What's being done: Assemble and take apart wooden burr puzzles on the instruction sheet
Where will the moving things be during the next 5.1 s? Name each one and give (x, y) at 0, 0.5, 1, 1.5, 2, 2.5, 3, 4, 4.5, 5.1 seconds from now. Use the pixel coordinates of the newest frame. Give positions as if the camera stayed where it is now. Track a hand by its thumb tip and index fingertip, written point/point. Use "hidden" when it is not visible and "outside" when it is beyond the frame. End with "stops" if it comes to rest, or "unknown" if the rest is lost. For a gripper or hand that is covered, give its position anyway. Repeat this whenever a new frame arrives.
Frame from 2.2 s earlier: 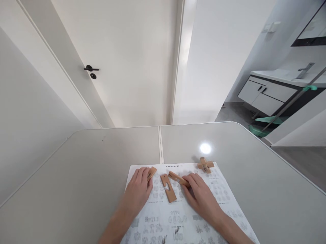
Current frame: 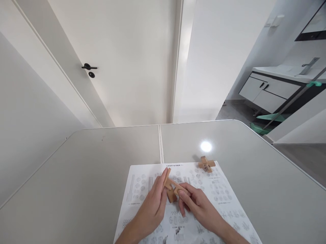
flat wooden puzzle piece with closed slot: (166, 178) (167, 178) (178, 187) (181, 185) (180, 185) (180, 184) (181, 183) (161, 178) (160, 178) (167, 186)
flat notched wooden puzzle piece: (171, 195) (171, 195) (171, 195) (171, 195) (171, 195) (171, 195) (171, 195) (171, 195) (172, 190) (178, 191)
flat notched wooden puzzle piece: (176, 187) (176, 191) (171, 186) (176, 180) (176, 180) (177, 180) (176, 176) (156, 177) (154, 176) (162, 184)
left hand: (166, 189)/(168, 169) (166, 189)/(169, 170) (175, 201)/(182, 180) (170, 195)/(175, 186) (170, 196)/(175, 186) (169, 195)/(175, 187) (170, 197)/(175, 188) (153, 174)/(159, 180) (153, 172)/(157, 181) (158, 176)/(160, 188)
right hand: (179, 191)/(175, 198) (178, 199)/(175, 208) (177, 197)/(179, 208) (179, 193)/(175, 201) (178, 194)/(175, 202) (178, 195)/(175, 202) (184, 187)/(181, 199) (179, 195)/(181, 202) (180, 202)/(174, 196) (181, 195)/(176, 188)

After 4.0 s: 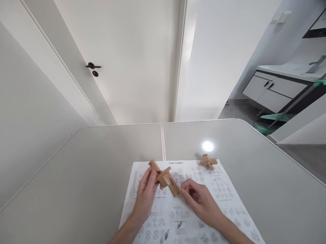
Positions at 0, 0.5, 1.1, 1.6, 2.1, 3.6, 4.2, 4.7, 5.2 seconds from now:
flat wooden puzzle piece with closed slot: (163, 174) (162, 174) (168, 182) (168, 182) (169, 187) (177, 191) (180, 197) (176, 202) (176, 184)
flat notched wooden puzzle piece: (173, 186) (174, 185) (179, 185) (180, 188) (183, 174) (172, 194) (175, 204) (176, 194) (177, 181)
flat notched wooden puzzle piece: (158, 173) (156, 172) (163, 179) (163, 179) (164, 183) (175, 188) (179, 200) (174, 197) (175, 183)
left hand: (155, 170)/(161, 175) (155, 168)/(159, 177) (160, 172)/(161, 184) (159, 172)/(160, 185) (161, 173)/(161, 186) (160, 184)/(172, 173) (185, 211)/(173, 194) (172, 194)/(176, 212) (165, 181)/(172, 185)
right hand: (180, 190)/(182, 198) (181, 197)/(175, 192) (182, 191)/(177, 184) (182, 189)/(182, 194) (191, 174)/(186, 179) (183, 185)/(180, 188) (182, 187)/(181, 192) (185, 196)/(183, 193) (186, 190)/(185, 193)

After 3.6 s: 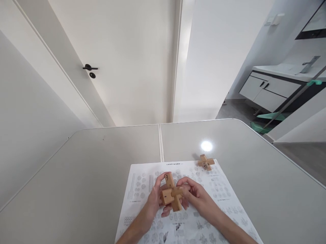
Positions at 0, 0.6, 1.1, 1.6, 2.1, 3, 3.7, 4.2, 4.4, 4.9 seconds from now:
flat wooden puzzle piece with closed slot: (175, 192) (178, 198) (174, 203) (174, 185) (190, 166) (195, 161) (192, 158) stops
flat notched wooden puzzle piece: (170, 196) (173, 206) (174, 195) (175, 183) (190, 166) (195, 161) (192, 158) stops
flat notched wooden puzzle piece: (173, 190) (177, 202) (172, 198) (173, 185) (190, 166) (195, 161) (192, 158) stops
chunky light wooden burr puzzle: (205, 163) (205, 163) (205, 163) (205, 163) (205, 163) (205, 163) (205, 163) (212, 158) (214, 160) (176, 198)
left hand: (158, 185)/(171, 174) (183, 213)/(171, 196) (170, 196)/(174, 213) (163, 183)/(171, 186) (164, 182)/(167, 175) (167, 183)/(170, 180) (168, 184)/(171, 180) (168, 184)/(171, 182) (169, 185)/(172, 182) (181, 220)/(180, 184)
right hand: (180, 186)/(178, 189) (180, 188)/(179, 193) (182, 198)/(181, 195) (184, 191)/(183, 195) (194, 170)/(192, 169) (204, 161)/(199, 166) (207, 161)/(200, 163) (210, 160)/(200, 164) (205, 167)/(196, 173) (179, 207)/(188, 213)

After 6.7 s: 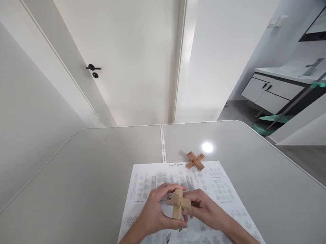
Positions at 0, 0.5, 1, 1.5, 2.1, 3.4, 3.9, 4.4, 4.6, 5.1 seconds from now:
chunky light wooden burr puzzle: (179, 203) (180, 205) (179, 203) (178, 200) (177, 199) (181, 200) (181, 201) (181, 194) (177, 194) (177, 196)
left hand: (191, 234)/(185, 191) (191, 239)/(187, 192) (190, 236)/(186, 192) (190, 228)/(182, 187) (186, 211)/(181, 185) (186, 221)/(186, 188) (188, 232)/(185, 190) (184, 213)/(180, 179) (187, 215)/(180, 178) (186, 215)/(183, 181)
right hand: (180, 210)/(184, 221) (180, 217)/(183, 227) (179, 211)/(192, 220) (179, 206)/(180, 210) (181, 199)/(182, 206) (184, 213)/(181, 224) (178, 217)/(186, 221) (178, 204)/(181, 210) (177, 203)/(180, 205) (180, 203)/(184, 211)

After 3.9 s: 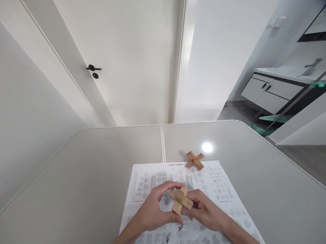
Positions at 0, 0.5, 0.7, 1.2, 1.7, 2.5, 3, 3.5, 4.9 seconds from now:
chunky light wooden burr puzzle: (181, 199) (181, 192) (177, 193) (177, 195) (179, 199) (180, 189) (177, 194) (174, 200) (176, 193)
left hand: (188, 230)/(185, 188) (184, 211)/(180, 178) (187, 213)/(180, 177) (186, 213)/(183, 180) (189, 225)/(190, 192) (177, 195)/(180, 177) (172, 188)/(179, 185) (172, 194)/(176, 190) (184, 208)/(179, 189)
right hand: (178, 215)/(186, 220) (178, 202)/(181, 209) (177, 201)/(180, 204) (180, 202)/(184, 210) (181, 212)/(185, 224) (179, 200)/(184, 207) (182, 195)/(182, 200) (180, 207)/(184, 208) (182, 201)/(181, 212)

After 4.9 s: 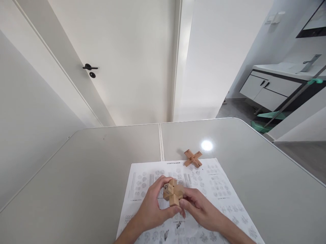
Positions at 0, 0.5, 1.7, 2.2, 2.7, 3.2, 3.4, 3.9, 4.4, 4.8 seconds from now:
chunky light wooden burr puzzle: (173, 192) (175, 196) (175, 196) (173, 191) (173, 186) (163, 179) (165, 181) (174, 198) (178, 202) (177, 199)
left hand: (181, 207)/(176, 188) (181, 215)/(179, 188) (186, 213)/(176, 185) (182, 204)/(175, 191) (163, 185)/(184, 188) (153, 170)/(174, 176) (153, 172)/(174, 177) (183, 222)/(177, 184) (188, 224)/(180, 192) (186, 219)/(179, 191)
right hand: (179, 200)/(178, 211) (184, 203)/(179, 221) (181, 198)/(182, 209) (178, 195)/(175, 206) (184, 190)/(182, 213) (173, 182)/(167, 179) (174, 184)/(168, 180) (183, 203)/(177, 198) (188, 205)/(183, 204) (185, 203)/(181, 204)

